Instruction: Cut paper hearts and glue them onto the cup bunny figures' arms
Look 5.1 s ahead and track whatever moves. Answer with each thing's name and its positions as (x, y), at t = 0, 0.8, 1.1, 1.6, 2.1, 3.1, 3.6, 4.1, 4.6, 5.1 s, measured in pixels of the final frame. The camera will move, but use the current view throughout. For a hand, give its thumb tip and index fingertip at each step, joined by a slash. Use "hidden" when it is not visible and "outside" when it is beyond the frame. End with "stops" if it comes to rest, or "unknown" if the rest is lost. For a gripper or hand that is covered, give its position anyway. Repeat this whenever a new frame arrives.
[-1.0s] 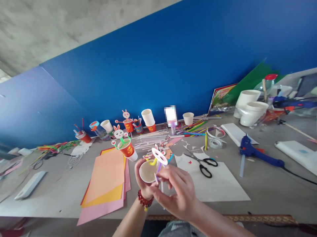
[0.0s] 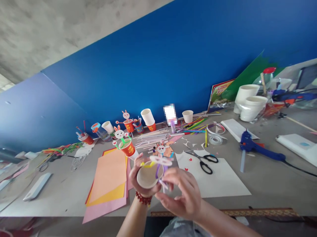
purple cup bunny with yellow and purple arms: (151, 174) (161, 157) (159, 154) (162, 148) (159, 150) (160, 152) stops
left hand: (160, 179)/(143, 161) (168, 161)/(154, 151) (166, 156)/(153, 148) (169, 151)/(156, 144) (166, 153)/(153, 146) (167, 155)/(155, 149) stops
right hand: (162, 187)/(164, 180) (166, 166)/(166, 152) (166, 161)/(164, 148) (171, 155)/(169, 143) (171, 157)/(167, 144) (171, 160)/(167, 146) stops

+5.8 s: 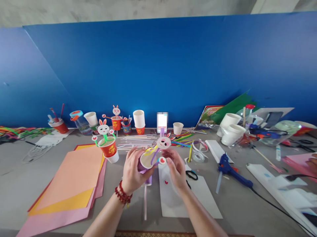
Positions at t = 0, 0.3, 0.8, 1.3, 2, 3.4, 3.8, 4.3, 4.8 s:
purple cup bunny with yellow and purple arms: (150, 159) (156, 163) (138, 149) (130, 153) (138, 159) (143, 158) (138, 156) (137, 158) (137, 161)
purple cup bunny with blue arms: (148, 179) (148, 179) (148, 179) (143, 172) (144, 156) stops
left hand: (153, 165)/(146, 151) (157, 170)/(155, 155) (141, 157)/(134, 144) (135, 157)/(126, 147) (143, 164)/(133, 152) (139, 149)/(147, 153) (131, 148)/(143, 151) (130, 158)/(134, 149) (135, 166)/(129, 150)
right hand: (168, 157)/(165, 149) (170, 153)/(170, 151) (162, 155)/(160, 155) (147, 169)/(145, 162) (145, 167)/(146, 157) (147, 172)/(146, 157) (145, 176)/(148, 176) (142, 179)/(143, 180) (143, 178)/(144, 180)

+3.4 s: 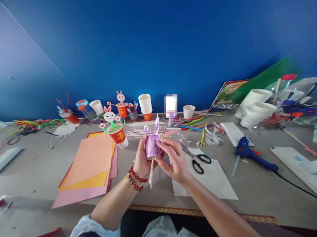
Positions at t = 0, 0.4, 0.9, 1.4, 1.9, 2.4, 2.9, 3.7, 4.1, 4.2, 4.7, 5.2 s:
purple cup bunny with yellow and purple arms: (153, 144) (147, 142) (146, 145) (146, 147) (152, 159) (156, 159) (155, 158) (152, 152) (149, 147) (154, 146) (164, 147) (166, 145)
left hand: (147, 135)/(156, 138) (139, 134)/(151, 136) (138, 144)/(142, 135) (144, 152)/(137, 137) (160, 177)/(139, 148) (165, 177)/(142, 149) (163, 175)/(141, 147) (158, 166)/(141, 143) (158, 154)/(142, 139) (163, 156)/(144, 139) (167, 162)/(149, 138) (159, 155)/(154, 137)
right hand: (158, 157)/(156, 143) (155, 161)/(159, 161) (153, 164)/(154, 165) (154, 163)/(155, 165) (154, 166)/(154, 165) (154, 171)/(151, 158) (154, 168)/(152, 156) (155, 164)/(154, 159) (162, 163)/(161, 144) (163, 163)/(163, 144) (166, 157)/(168, 141) (171, 154)/(171, 139)

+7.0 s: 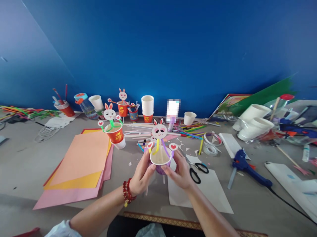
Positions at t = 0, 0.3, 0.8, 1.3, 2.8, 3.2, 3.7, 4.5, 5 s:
left hand: (153, 165)/(152, 146) (152, 163)/(152, 146) (144, 150)/(146, 146) (144, 147)/(146, 148) (147, 151)/(148, 149) (149, 152)/(149, 149) (149, 153)/(149, 151) (150, 154)/(151, 153) (150, 155)/(152, 153)
right hand: (161, 164)/(161, 152) (162, 163)/(162, 150) (161, 166)/(160, 149) (162, 166)/(160, 148) (165, 166)/(164, 152) (165, 166)/(164, 152) (165, 166)/(164, 151) (164, 165)/(163, 149) (168, 165)/(165, 148)

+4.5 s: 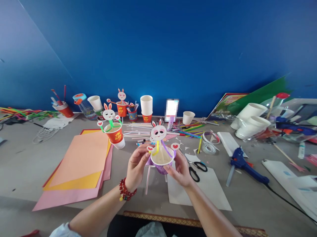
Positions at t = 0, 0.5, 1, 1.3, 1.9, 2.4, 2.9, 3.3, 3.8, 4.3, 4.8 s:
purple cup bunny with yellow and purple arms: (161, 155) (163, 156) (165, 157) (166, 159) (166, 155) (167, 157) stops
left hand: (149, 154)/(151, 153) (149, 155)/(152, 152) (151, 158)/(154, 156) (156, 162)/(159, 161) (155, 167)/(160, 164) (156, 169)/(162, 166) (157, 168)/(163, 166) (157, 167)/(162, 164) (157, 166)/(162, 166) (159, 168)/(163, 167) (159, 169)/(163, 168)
right hand: (163, 165)/(162, 148) (167, 165)/(164, 148) (177, 160)/(170, 143) (172, 164)/(169, 156) (168, 169)/(164, 167) (170, 172)/(167, 175) (172, 176)/(170, 179) (171, 174)/(166, 178) (167, 168)/(165, 173) (168, 167)/(168, 169) (170, 166)/(168, 171)

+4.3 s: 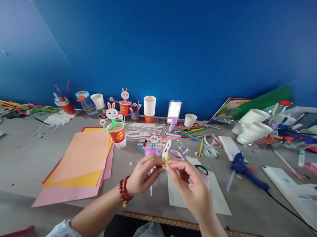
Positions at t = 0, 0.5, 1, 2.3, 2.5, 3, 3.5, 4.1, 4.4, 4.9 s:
purple cup bunny with yellow and purple arms: (173, 158) (173, 159) (172, 166) stops
right hand: (171, 169)/(171, 171) (174, 169)/(171, 173) (175, 168)/(173, 173) (170, 166)/(170, 169) (172, 166)/(168, 164) (171, 169)/(168, 172) (169, 166)/(169, 173) (169, 169)/(165, 165) (171, 169)/(167, 164) (169, 166)/(165, 162)

